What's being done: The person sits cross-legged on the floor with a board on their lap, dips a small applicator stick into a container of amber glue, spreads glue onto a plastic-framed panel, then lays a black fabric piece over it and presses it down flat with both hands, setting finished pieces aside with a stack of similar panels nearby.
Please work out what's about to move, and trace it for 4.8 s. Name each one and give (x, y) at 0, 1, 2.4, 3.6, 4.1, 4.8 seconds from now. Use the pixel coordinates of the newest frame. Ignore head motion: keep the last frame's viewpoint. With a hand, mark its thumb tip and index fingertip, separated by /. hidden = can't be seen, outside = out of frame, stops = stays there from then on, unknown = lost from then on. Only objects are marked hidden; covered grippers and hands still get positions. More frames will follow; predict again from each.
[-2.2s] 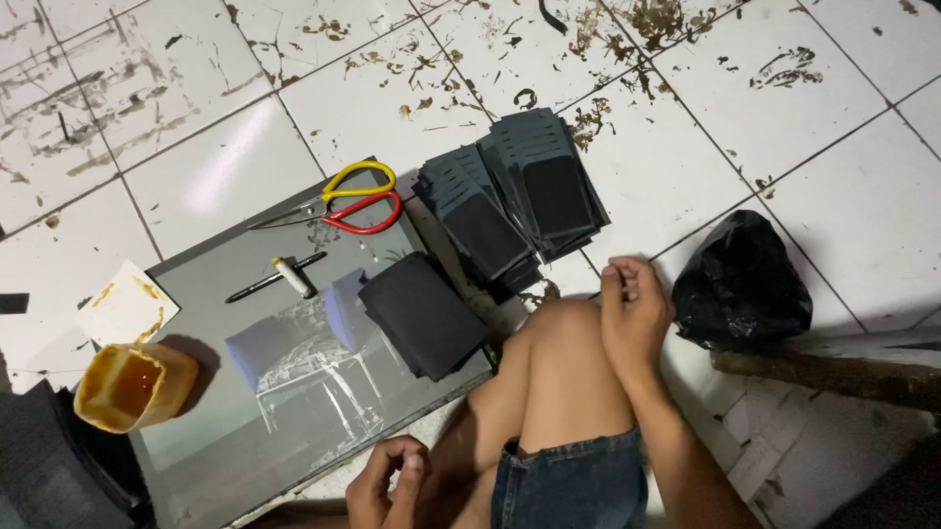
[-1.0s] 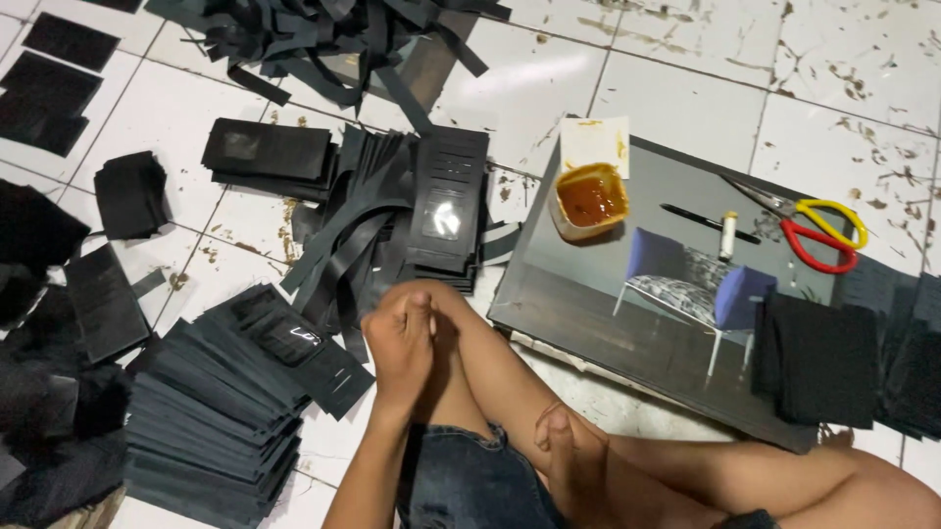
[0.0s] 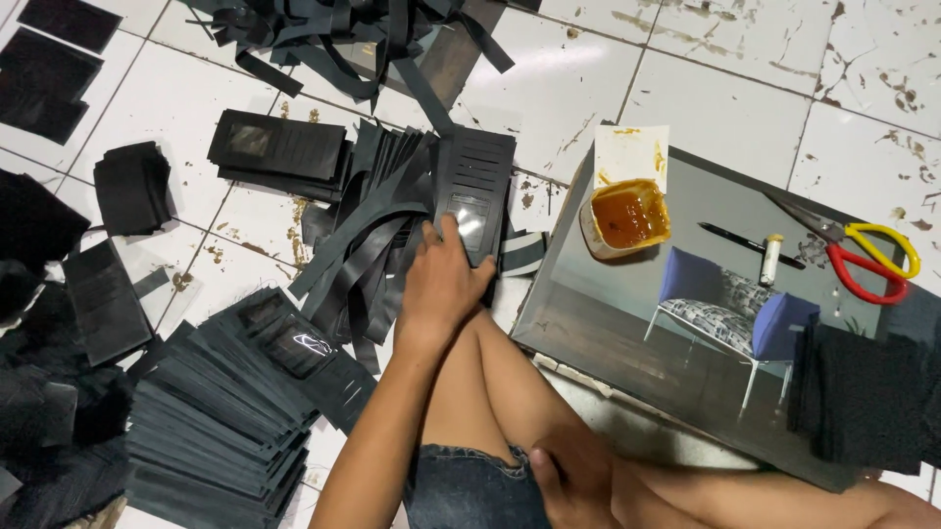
dark slotted wallet panel with clear window: (473, 197) (475, 214) (723, 348) (729, 333) stops
small white glue applicator stick: (770, 260) (770, 260) (770, 260) (817, 285) (699, 242) (692, 245)
left hand: (486, 261)/(446, 223) (418, 285)/(461, 262) (670, 384)/(689, 355) (683, 371)/(704, 333) (683, 367)/(694, 333) (683, 361)/(698, 325)
right hand: (531, 457)/(537, 464) (583, 431)/(557, 430) (703, 419)/(689, 393) (802, 298)/(816, 293) (700, 270)/(701, 249) (702, 251)/(700, 248)

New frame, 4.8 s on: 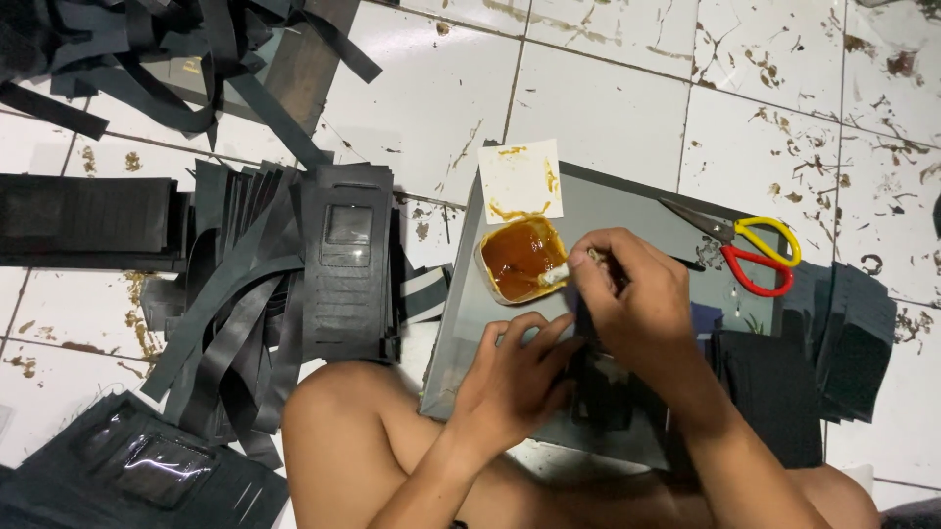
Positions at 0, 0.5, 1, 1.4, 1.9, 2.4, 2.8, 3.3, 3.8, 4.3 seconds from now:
small white glue applicator stick: (563, 272) (622, 315) (687, 346) (665, 338) (637, 329) (604, 329) (600, 348) (637, 383) (657, 339) (680, 384)
left hand: (569, 380)/(581, 338) (572, 381)/(583, 329) (575, 379)/(579, 330) (572, 381)/(578, 329) (572, 378)/(576, 325) (572, 381)/(578, 310) stops
right hand: (576, 264)/(574, 258) (642, 292)/(624, 312) (702, 348)/(703, 344) (665, 338)/(674, 337) (637, 329)/(637, 325) (600, 327)/(598, 322) (599, 345)/(597, 341) (652, 390)/(659, 375) (656, 348)/(653, 339) (688, 386)/(684, 379)

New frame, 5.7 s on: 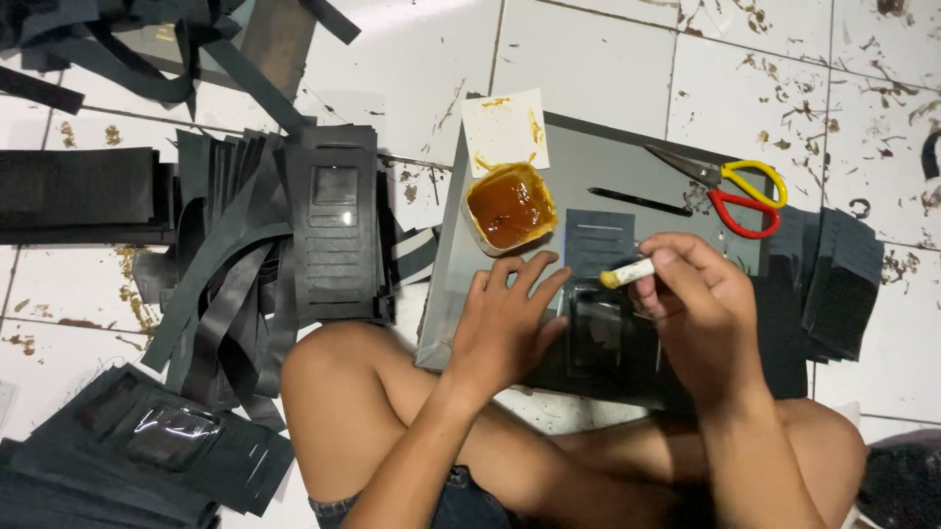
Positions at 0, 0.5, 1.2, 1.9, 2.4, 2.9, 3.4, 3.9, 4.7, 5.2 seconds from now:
small white glue applicator stick: (628, 273) (581, 295) (573, 389) (605, 327) (510, 187) (556, 196) (504, 200) (561, 241) (648, 298) (637, 353)
left hand: (560, 323)/(568, 272) (541, 307)/(569, 274) (541, 307)/(564, 268) (551, 309)/(565, 274) (545, 318)/(551, 298) (546, 307)/(559, 269) (550, 309)/(548, 287) (548, 303)/(559, 266) (560, 317)/(566, 270) (561, 315)/(565, 272)
right hand: (657, 256)/(641, 250) (589, 292)/(591, 290) (576, 389)/(576, 383) (621, 338)/(626, 320) (509, 187)/(517, 180) (572, 177)/(566, 184) (519, 182)/(528, 187) (582, 223)/(580, 223) (656, 297)/(656, 296) (641, 350)/(643, 345)

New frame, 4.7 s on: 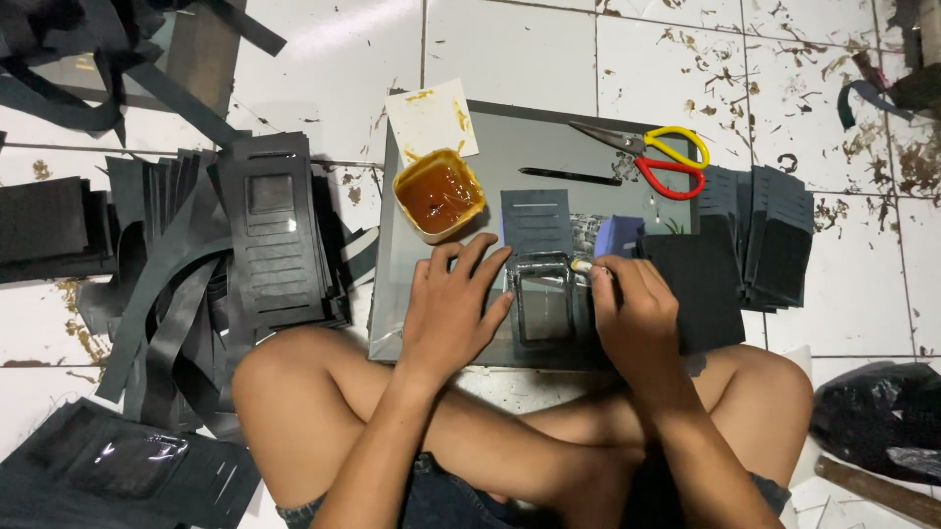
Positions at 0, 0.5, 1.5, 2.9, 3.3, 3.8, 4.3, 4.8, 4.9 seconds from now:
small white glue applicator stick: (587, 267) (586, 323) (570, 349) (534, 354) (600, 358) (595, 230) (585, 173) (595, 176) (595, 176)
left hand: (507, 298)/(507, 252) (508, 296)/(506, 253) (512, 298)/(508, 253) (511, 295)/(506, 250) (505, 294)/(504, 249) (495, 287)/(508, 253) (493, 276)/(508, 250) stops
right hand: (595, 266)/(594, 265) (589, 319)/(591, 315) (583, 345)/(583, 343) (539, 354)/(538, 353) (608, 380)/(617, 367) (595, 246)/(605, 232) (584, 197)/(589, 186) (577, 246)/(551, 224) (577, 247)/(552, 227)

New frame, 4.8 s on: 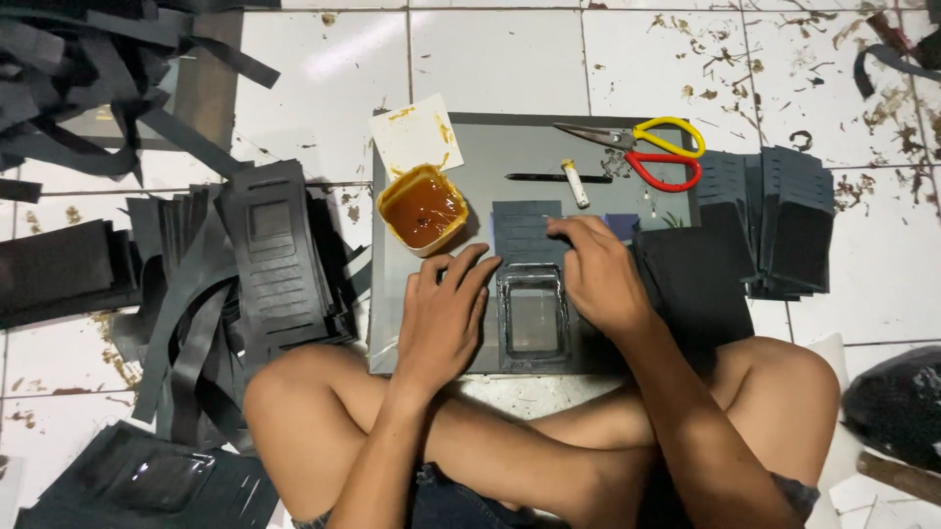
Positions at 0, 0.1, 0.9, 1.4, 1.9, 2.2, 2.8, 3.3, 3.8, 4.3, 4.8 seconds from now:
black rectangular fabric piece: (700, 287) (700, 287) (700, 287) (700, 287) (700, 287) (708, 297) (610, 416) (614, 439) (594, 470) (551, 449) (584, 466)
black rectangular fabric piece: hidden hidden hidden hidden hidden hidden (614, 416) (619, 439) (651, 441) (697, 276) (678, 291)
left hand: (484, 290)/(503, 261) (482, 291)/(501, 259) (473, 308)/(492, 265) (445, 314)/(451, 300) (449, 319)/(446, 309) (490, 349)/(497, 347) (614, 471)/(608, 474) (619, 495)/(612, 493) (565, 488)/(573, 491) (517, 466)/(530, 471) (565, 481)/(564, 478)
right hand: (576, 251)/(546, 231) (576, 252)/(548, 233) (676, 321)/(675, 317) (666, 338)/(700, 311) (670, 336)/(681, 327) (723, 344)/(721, 339) (619, 478)/(610, 455) (622, 488)/(613, 469) (701, 439)/(678, 417) (750, 306)/(740, 291) (654, 421)/(617, 397)

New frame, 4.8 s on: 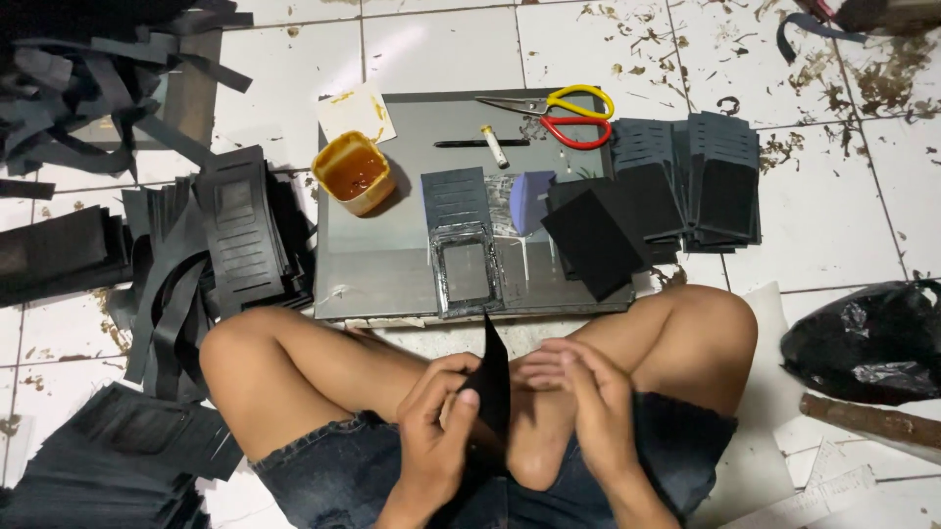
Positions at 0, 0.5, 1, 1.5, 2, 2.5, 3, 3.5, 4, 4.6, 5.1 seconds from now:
black rectangular fabric piece: (493, 385) (507, 353) (482, 309) (468, 271) stops
left hand: (477, 400)/(480, 400) (470, 380)/(472, 371) (446, 318)/(446, 312) (437, 274)/(434, 284) (443, 274)/(433, 290) (436, 273)/(427, 287) (436, 274)/(425, 289) (436, 273)/(425, 286) (435, 271)/(422, 284) (425, 250)/(437, 232) (418, 250)/(434, 238)
right hand: (574, 357)/(547, 342) (528, 362)/(515, 338) (512, 316)/(512, 309) (496, 268)/(501, 269) (498, 264)/(503, 277) (498, 262)/(507, 273) (498, 264)/(507, 273) (498, 263)/(506, 273) (497, 263)/(509, 270) (449, 284)/(449, 241) (467, 283)/(474, 232)

